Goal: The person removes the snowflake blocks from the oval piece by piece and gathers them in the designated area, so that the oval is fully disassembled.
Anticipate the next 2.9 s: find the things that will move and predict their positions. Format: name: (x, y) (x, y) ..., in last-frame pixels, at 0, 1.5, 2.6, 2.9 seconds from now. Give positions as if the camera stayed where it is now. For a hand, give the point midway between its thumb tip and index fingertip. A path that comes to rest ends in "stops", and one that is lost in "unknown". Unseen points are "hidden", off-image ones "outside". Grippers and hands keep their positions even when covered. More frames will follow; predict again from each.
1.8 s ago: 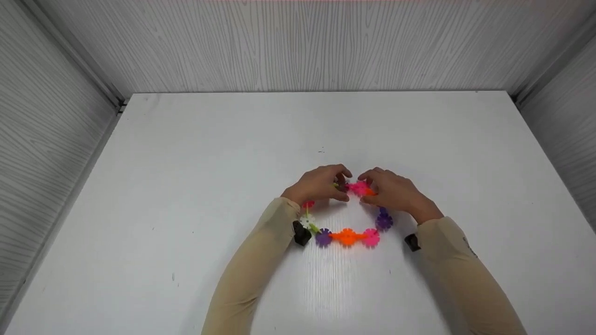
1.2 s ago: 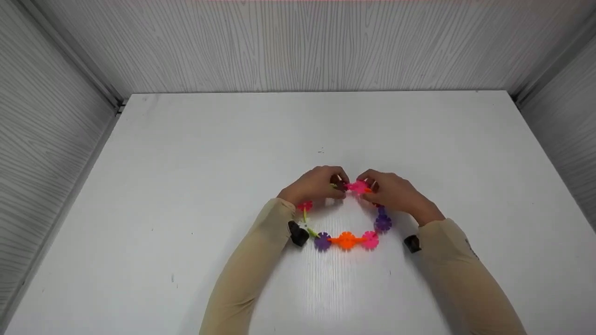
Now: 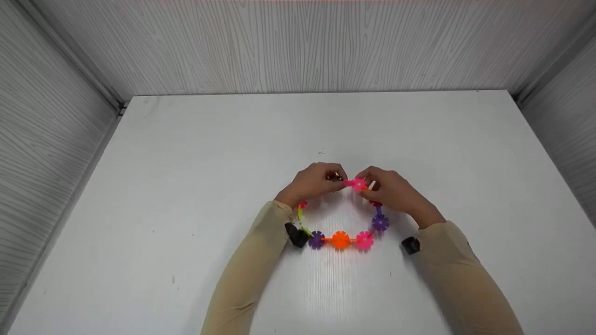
pink snowflake block: (348, 183) (333, 173) (339, 177) (342, 178)
brown snowflake block: (336, 178) (322, 172) (328, 179) (331, 179)
left hand: (342, 180) (330, 174) (330, 179) (332, 178)
right hand: (353, 184) (364, 187) (365, 179) (358, 176)

